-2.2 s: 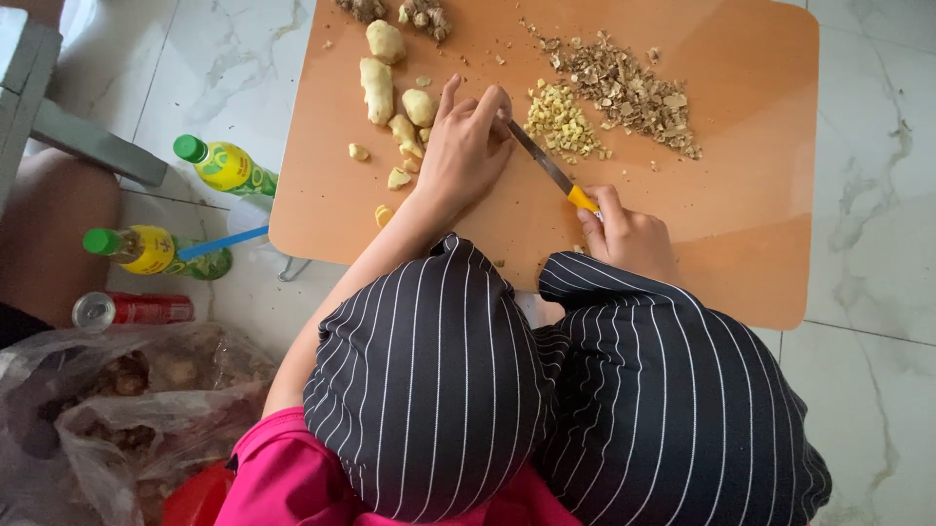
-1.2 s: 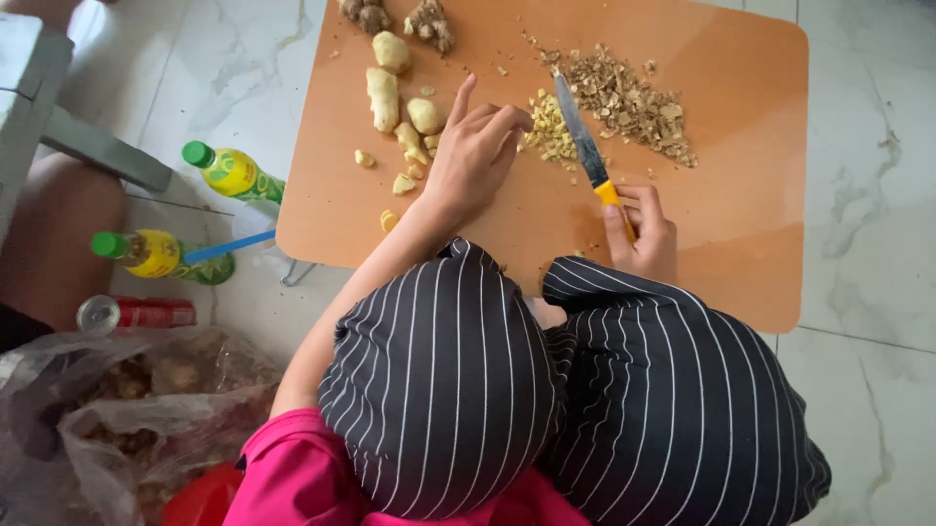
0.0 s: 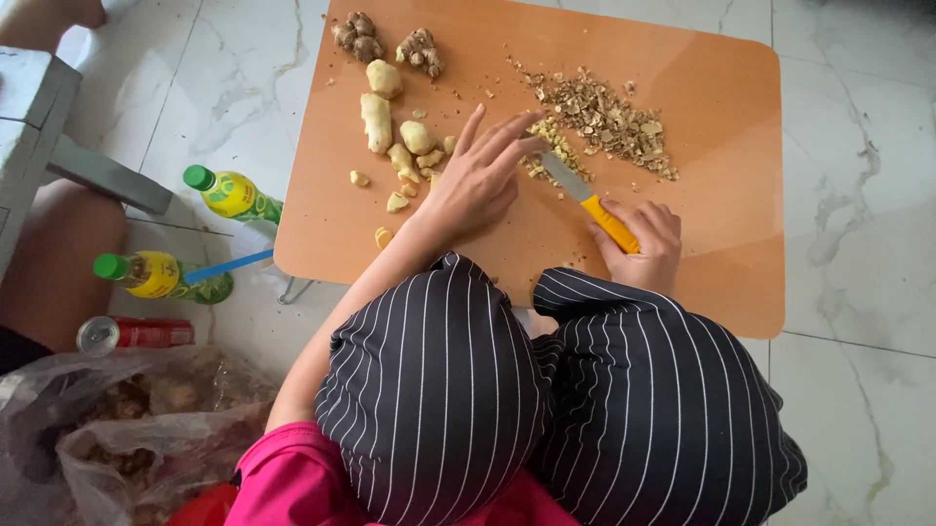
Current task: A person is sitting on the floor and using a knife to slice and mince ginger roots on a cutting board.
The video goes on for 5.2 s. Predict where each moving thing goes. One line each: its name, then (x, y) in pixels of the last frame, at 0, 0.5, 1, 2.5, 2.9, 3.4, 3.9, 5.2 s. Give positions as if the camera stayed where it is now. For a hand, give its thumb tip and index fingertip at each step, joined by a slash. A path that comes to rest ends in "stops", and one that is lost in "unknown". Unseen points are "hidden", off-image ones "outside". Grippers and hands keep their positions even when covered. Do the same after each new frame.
yellow-handled knife: (582, 196) (581, 195) (573, 205) (601, 222) (621, 183) (626, 184) (629, 190) (648, 180)
left hand: (506, 173)/(541, 142) (500, 160)/(535, 128) (506, 165)/(547, 141) (471, 114)/(488, 99) (467, 121)/(484, 93) (475, 116)/(490, 94) (476, 103)/(486, 85) (451, 184)/(447, 165)
right hand: (589, 224)/(602, 204) (585, 223)/(600, 205) (578, 231)/(592, 212) (622, 250)/(630, 228) (630, 207)/(638, 187) (634, 216)/(650, 201) (643, 220)/(654, 209) (661, 212)/(666, 205)

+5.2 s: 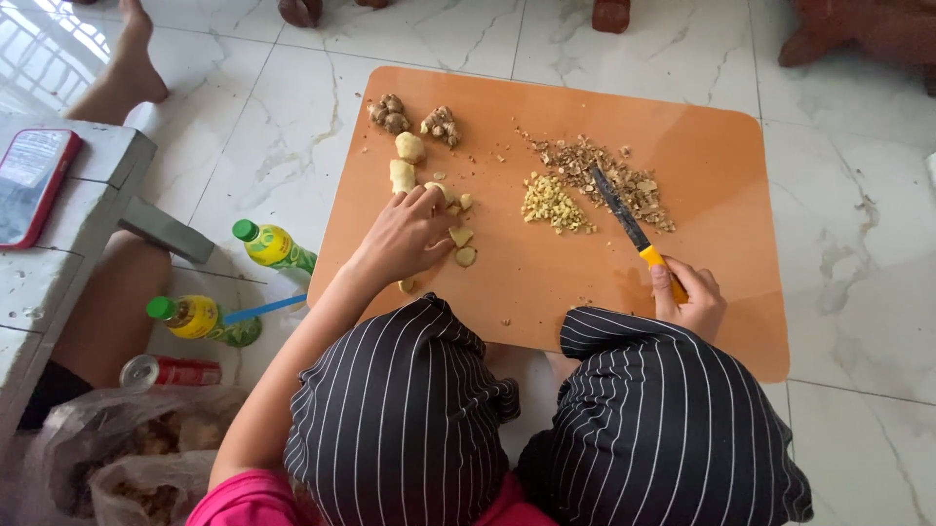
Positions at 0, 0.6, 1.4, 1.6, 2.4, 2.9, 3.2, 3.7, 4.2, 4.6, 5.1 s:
yellow-handled knife: (638, 237) (634, 236) (605, 246) (609, 246) (613, 248) (611, 250) (614, 253) (612, 247) (604, 272) (594, 267) (600, 264)
small peeled ginger slice: hidden (421, 250) (429, 240) (431, 237) (413, 255) (509, 242) (535, 230) (505, 251) stops
left hand: (449, 244)/(445, 228) (416, 259)/(415, 244) (436, 222)/(435, 220) (424, 227)/(431, 221) (412, 261)/(416, 247) (506, 249)/(519, 227) (532, 247)/(533, 224) (456, 262)/(470, 224) (405, 277)/(407, 240) (392, 256)/(407, 234) (406, 254)/(412, 251)
right hand: (653, 267)/(659, 260) (651, 266)/(656, 260) (624, 271)/(631, 265) (631, 272)/(637, 264) (633, 275)/(638, 267) (629, 276)/(637, 267) (631, 279)/(637, 265) (626, 274)/(630, 263) (616, 306)/(624, 296) (607, 297)/(614, 288) (613, 292)/(620, 283)

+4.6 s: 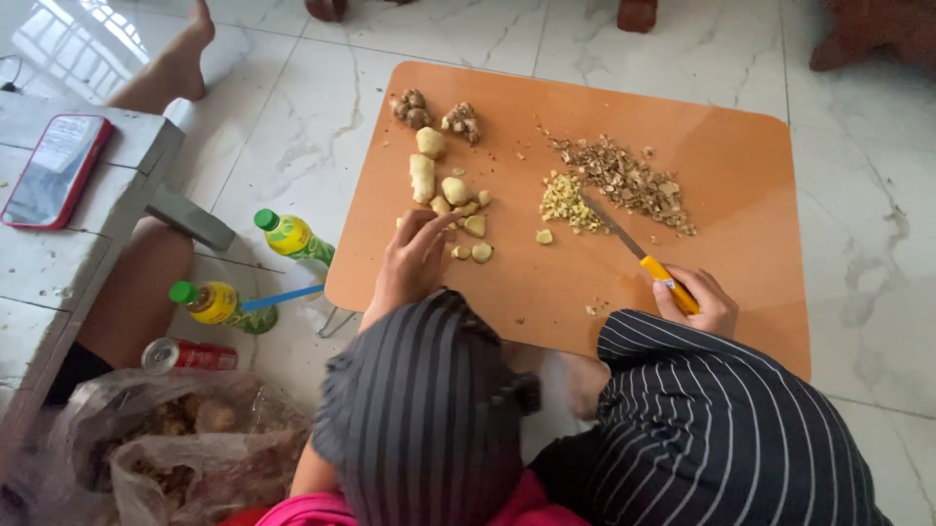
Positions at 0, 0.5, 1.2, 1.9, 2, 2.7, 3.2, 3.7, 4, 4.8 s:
yellow-handled knife: (638, 251) (644, 248) (636, 249) (627, 250) (626, 251) (626, 250) (627, 253) (625, 260) (613, 262) (590, 270)
left hand: (441, 235)/(457, 213) (454, 234)/(460, 231) (443, 247)/(458, 228) (442, 253)/(454, 230) (443, 255)/(457, 228) (450, 242)/(457, 225) (541, 238)/(543, 233) (542, 242)/(545, 233) (541, 245)/(533, 241) (533, 245)/(524, 246)
right hand: (651, 281)/(659, 273) (657, 277)/(665, 268) (653, 281)/(658, 270) (645, 281)/(650, 269) (646, 281)/(650, 269) (647, 281)/(650, 271) (647, 283)/(650, 272) (643, 286)/(650, 276) (635, 289)/(641, 279) (614, 297)/(623, 285)

